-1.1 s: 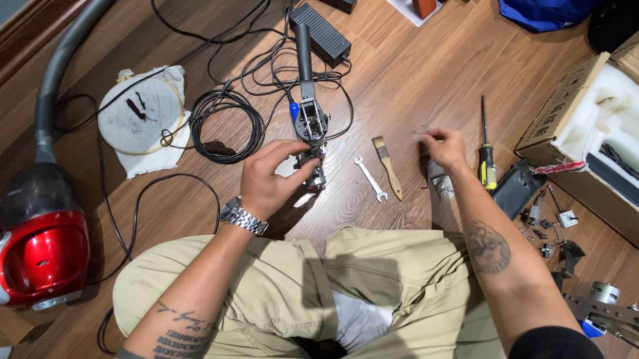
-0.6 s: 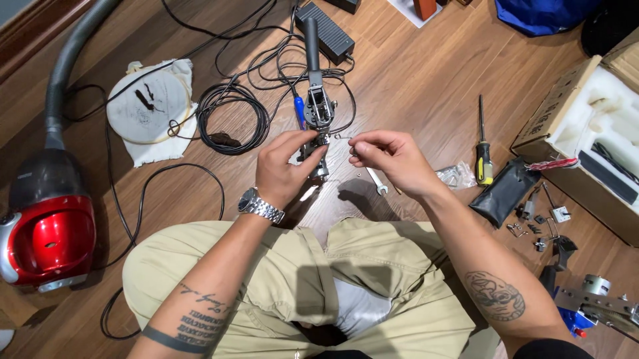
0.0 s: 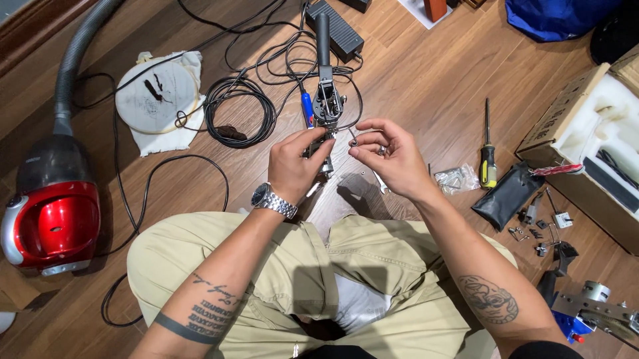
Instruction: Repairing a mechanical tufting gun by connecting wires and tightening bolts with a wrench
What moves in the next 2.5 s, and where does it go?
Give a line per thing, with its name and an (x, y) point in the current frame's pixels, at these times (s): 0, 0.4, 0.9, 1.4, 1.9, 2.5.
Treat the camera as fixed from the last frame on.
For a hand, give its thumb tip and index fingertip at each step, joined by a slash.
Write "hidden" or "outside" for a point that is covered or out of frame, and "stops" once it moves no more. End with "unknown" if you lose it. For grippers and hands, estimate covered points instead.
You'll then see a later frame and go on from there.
right hand: (353, 152)/(359, 122) (351, 154)/(359, 129) (352, 156)/(357, 131) (349, 157)/(355, 133) (345, 161)/(351, 134) (345, 153)/(346, 130)

